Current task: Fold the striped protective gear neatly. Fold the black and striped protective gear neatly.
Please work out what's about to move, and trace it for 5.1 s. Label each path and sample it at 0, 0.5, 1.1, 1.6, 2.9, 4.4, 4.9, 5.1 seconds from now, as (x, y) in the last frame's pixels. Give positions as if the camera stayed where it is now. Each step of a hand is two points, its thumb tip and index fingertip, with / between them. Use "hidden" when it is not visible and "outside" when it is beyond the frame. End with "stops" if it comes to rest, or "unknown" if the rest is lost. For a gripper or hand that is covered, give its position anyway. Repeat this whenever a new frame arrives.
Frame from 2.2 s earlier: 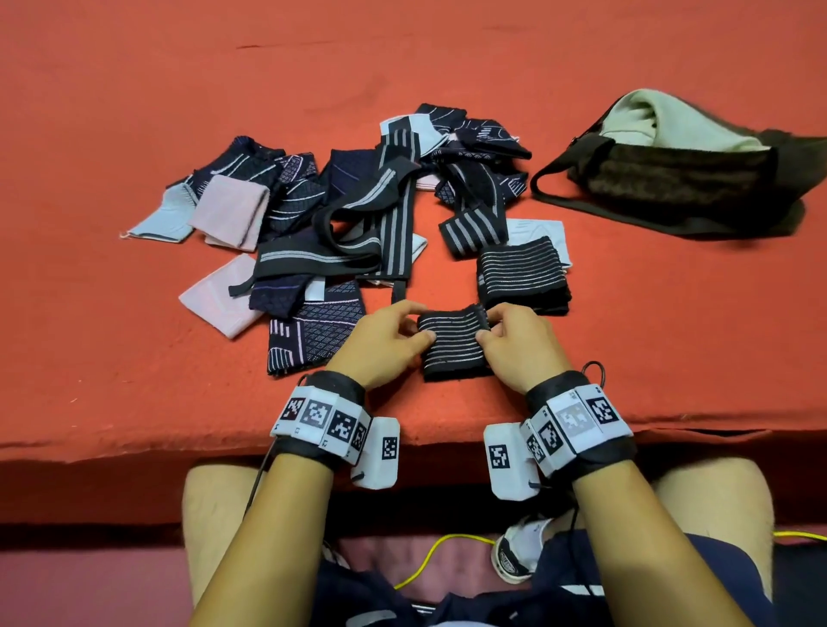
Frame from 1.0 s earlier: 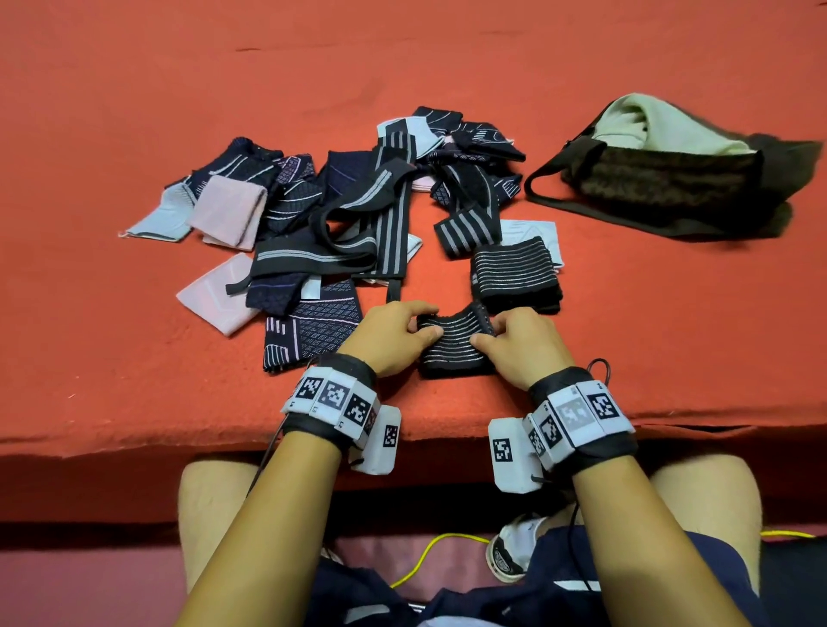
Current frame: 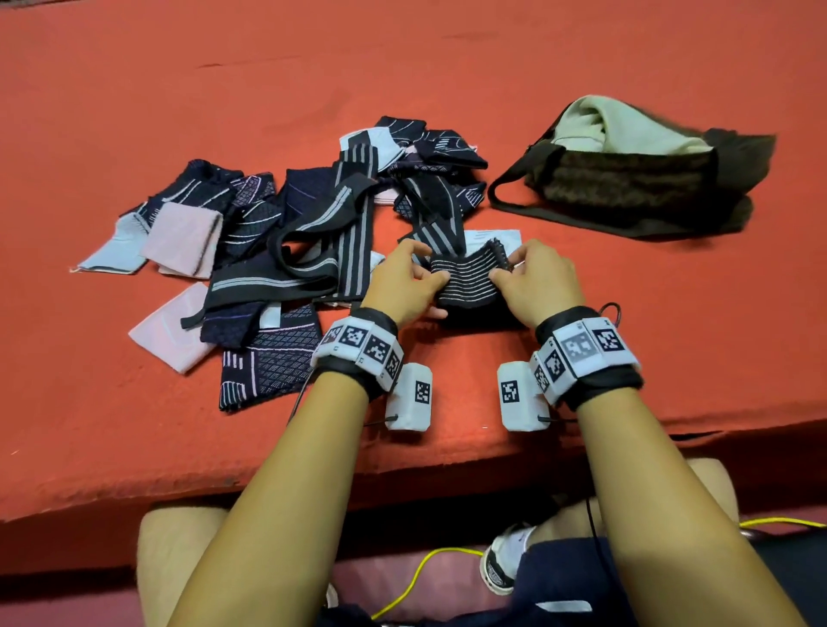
black strap with double grey center stripe: (291, 256) (291, 256) (291, 256) (291, 256) (287, 260) (329, 292) (341, 300) (343, 321)
black strap with several wide grey stripes: (351, 246) (351, 246) (351, 246) (351, 246) (351, 246) (351, 246) (351, 246) (333, 204)
white patterned knit sleeve: (380, 146) (380, 146) (380, 146) (380, 146) (380, 146) (380, 146) (380, 146) (361, 147)
left hand: (447, 273)/(434, 256) (455, 270)/(439, 271) (454, 275)/(442, 277) (459, 286)/(452, 289) (221, 302)/(224, 287) (323, 308)/(309, 299) (311, 317)/(325, 315) (300, 329)/(306, 346)
right hand: (494, 269)/(508, 266) (506, 268)/(504, 266) (516, 274)/(507, 272) (506, 269)/(492, 270) (291, 280)/(281, 277) (339, 363)/(312, 383) (353, 333)/(339, 329) (355, 313)/(363, 299)

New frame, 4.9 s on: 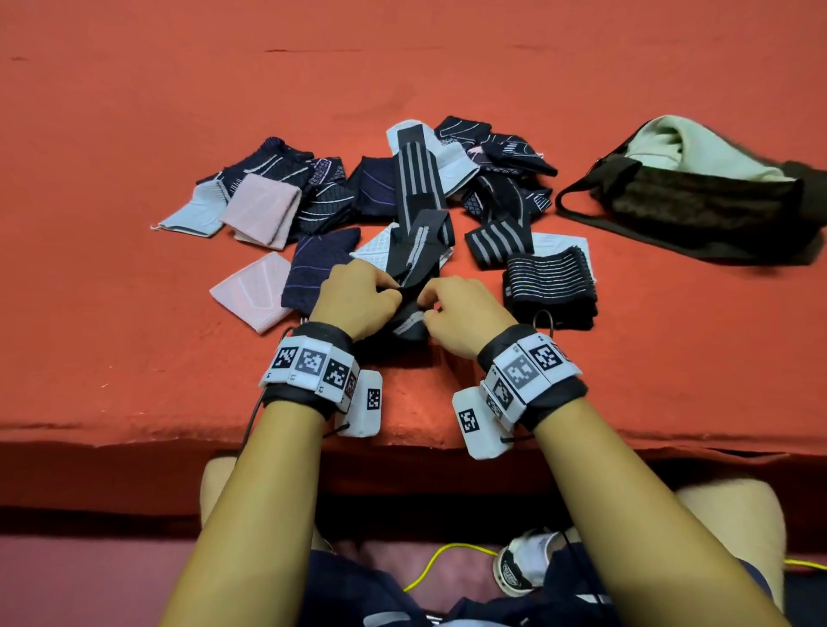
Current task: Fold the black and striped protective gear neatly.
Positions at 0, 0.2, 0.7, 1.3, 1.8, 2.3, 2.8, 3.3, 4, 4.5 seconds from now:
black strap with double grey center stripe: (412, 284) (413, 304) (395, 330) (375, 339) (366, 354) (372, 354) (375, 355) (382, 363) (413, 327) (414, 338)
black strap with several wide grey stripes: (419, 181) (421, 192) (409, 232) (387, 236) (376, 264) (387, 267) (387, 241) (400, 284) stops
white patterned knit sleeve: (446, 160) (436, 142) (419, 177) (413, 181) (404, 214) (402, 213) (405, 210) (404, 221) stops
left hand: (399, 294)/(406, 295) (387, 304)/(391, 321) (347, 330)/(384, 332) (389, 292)/(382, 297) (360, 305)/(350, 324) (353, 302)/(332, 327) (356, 292)/(350, 316) (366, 301)/(386, 297) (265, 310)/(280, 306) (312, 337)/(325, 332)
right hand: (434, 314)/(418, 310) (436, 296)/(442, 285) (425, 276)/(431, 264) (388, 293)/(415, 291) (384, 305)/(411, 296) (410, 274)/(428, 270) (396, 269)/(411, 267) (393, 323)/(402, 301) (554, 286)/(566, 272) (521, 332)/(528, 322)

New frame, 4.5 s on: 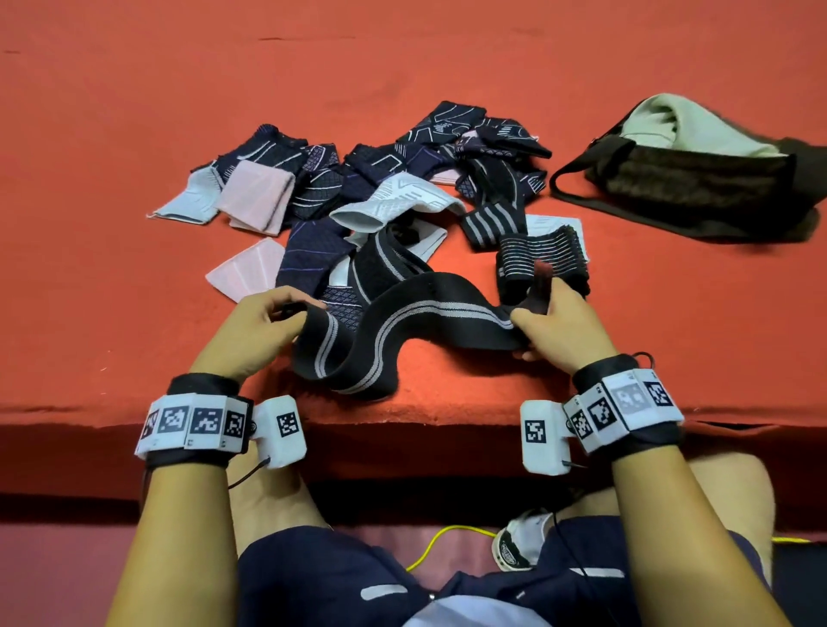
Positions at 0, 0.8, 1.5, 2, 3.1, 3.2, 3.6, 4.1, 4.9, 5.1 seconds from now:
black strap with double grey center stripe: (407, 317) (395, 340) (398, 351) (407, 351) (452, 340) (451, 339) (462, 342) (470, 344) stops
left hand: (307, 319)/(319, 313) (214, 330)/(222, 342) (230, 339)/(219, 334) (246, 353)/(224, 333) (399, 329)/(392, 312) (394, 334)/(380, 312) (408, 320)/(390, 309) (410, 322)/(406, 312) (402, 342)/(389, 323) (404, 343)/(391, 318)
right hand: (514, 311)/(521, 301) (589, 315)/(593, 305) (543, 338)/(565, 330) (562, 335)/(604, 303) (517, 326)/(508, 321) (527, 332)/(522, 311) (529, 337)/(543, 316) (547, 341)/(555, 320) (539, 337)/(554, 336) (546, 339)/(572, 333)

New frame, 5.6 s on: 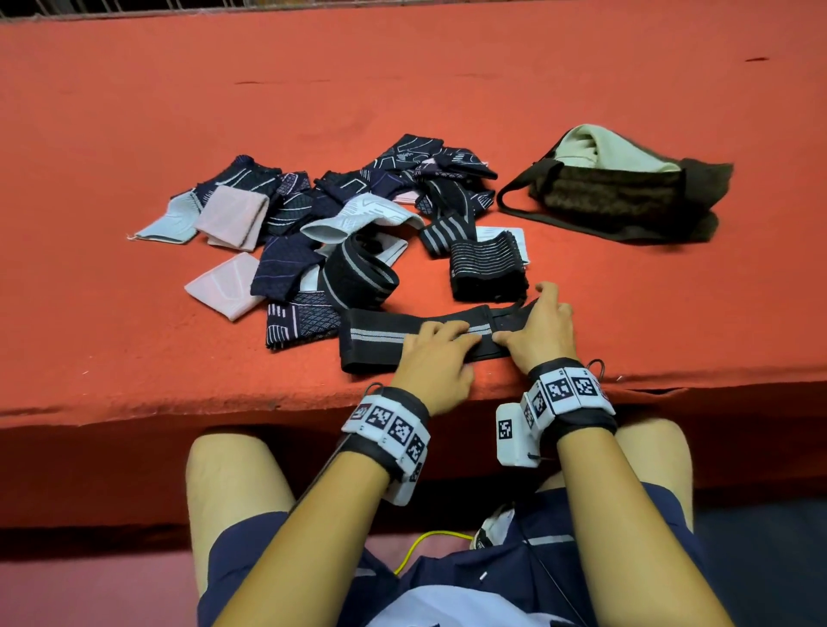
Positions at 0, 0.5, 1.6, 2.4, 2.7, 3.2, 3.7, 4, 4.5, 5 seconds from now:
black strap with double grey center stripe: (413, 336) (412, 340) (410, 340) (432, 338) (429, 340) (395, 344) (399, 337) (437, 315) (447, 331) (449, 333)
left hand: (467, 363)/(479, 334) (465, 368)/(494, 328) (450, 368)/(462, 360) (435, 346)/(444, 333) (419, 340)/(431, 332) (369, 336)/(347, 321) (385, 318)/(366, 306) (431, 302)/(424, 290) (433, 317)/(423, 303) (437, 323)/(411, 339)
right hand: (494, 336)/(534, 293) (508, 332)/(516, 315) (455, 336)/(462, 322) (455, 332)/(439, 332) (437, 336)/(438, 331) (405, 340)/(400, 330) (396, 363)/(400, 336) (417, 346)/(429, 312) (473, 312)/(477, 310) (484, 320)/(493, 330)

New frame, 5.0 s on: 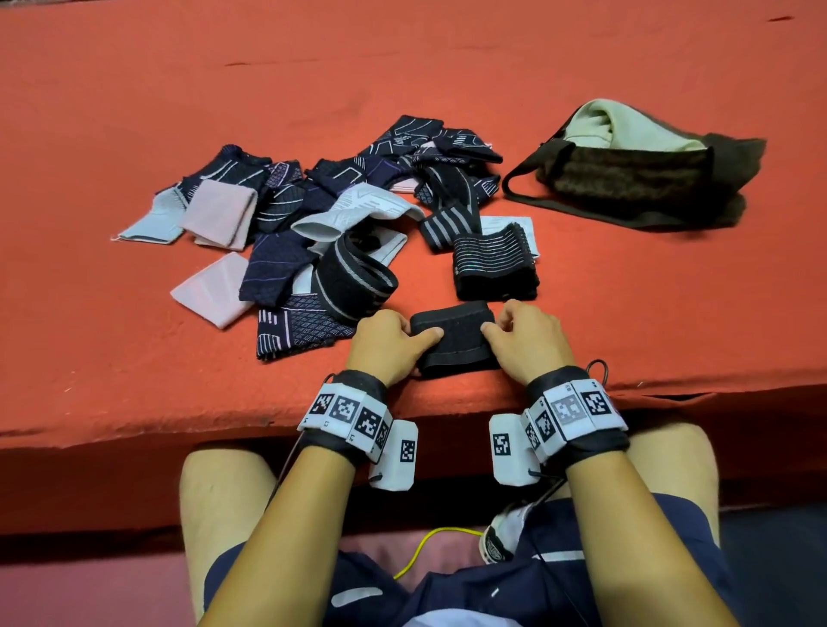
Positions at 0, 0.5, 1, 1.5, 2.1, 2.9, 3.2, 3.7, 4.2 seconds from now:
black strap with double grey center stripe: (454, 337) (455, 340) (464, 330) (507, 224) (507, 226) (506, 228) (502, 221) (466, 214) (466, 214)
left hand: (439, 327)/(412, 344) (439, 328)/(409, 325) (445, 323)/(418, 303) (481, 245)/(457, 226) (481, 255)/(474, 231) (483, 252)/(486, 235) (481, 249)/(486, 227) (383, 224)/(392, 217) (349, 254)/(353, 239)
right hand: (491, 323)/(501, 334) (483, 320)/(503, 326) (479, 322)/(501, 322) (531, 242)/(531, 233) (522, 240)/(514, 220) (517, 241)/(513, 223) (522, 235)/(519, 214) (444, 220)/(431, 217) (355, 260)/(362, 265)

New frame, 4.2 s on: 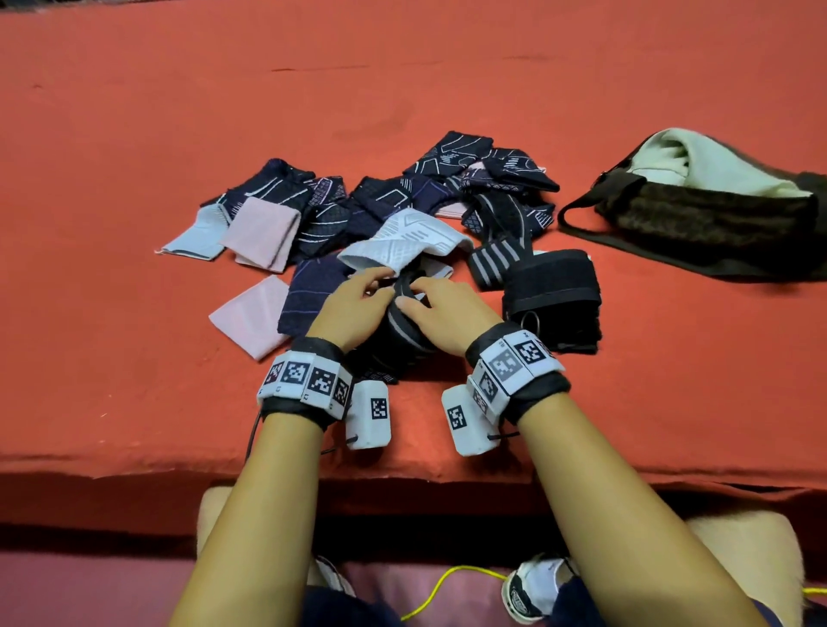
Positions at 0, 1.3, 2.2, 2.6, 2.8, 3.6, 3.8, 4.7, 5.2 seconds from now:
black strap with several wide grey stripes: (402, 330) (429, 424) (449, 406) (439, 405) (427, 409) (396, 410) (397, 414) (388, 413) (389, 415)
white patterned knit sleeve: (407, 239) (388, 288) (389, 262) (399, 256) (392, 260) (349, 258) (346, 268) (361, 270) (371, 269)
left hand: (393, 292)/(398, 274) (391, 381)/(401, 322) (389, 305)/(361, 257) (414, 305)/(389, 275) (411, 318)/(400, 281) (369, 328)/(372, 326) (374, 324)/(362, 311) (372, 312)/(332, 336) (365, 323)/(340, 350)
right hand: (401, 302)/(407, 304) (482, 382)/(453, 327) (472, 346)/(456, 304) (432, 325)/(418, 311) (431, 315)/(416, 289) (389, 299)/(357, 290) (386, 305)/(354, 297) (388, 293)/(375, 292) (408, 283)/(390, 284)

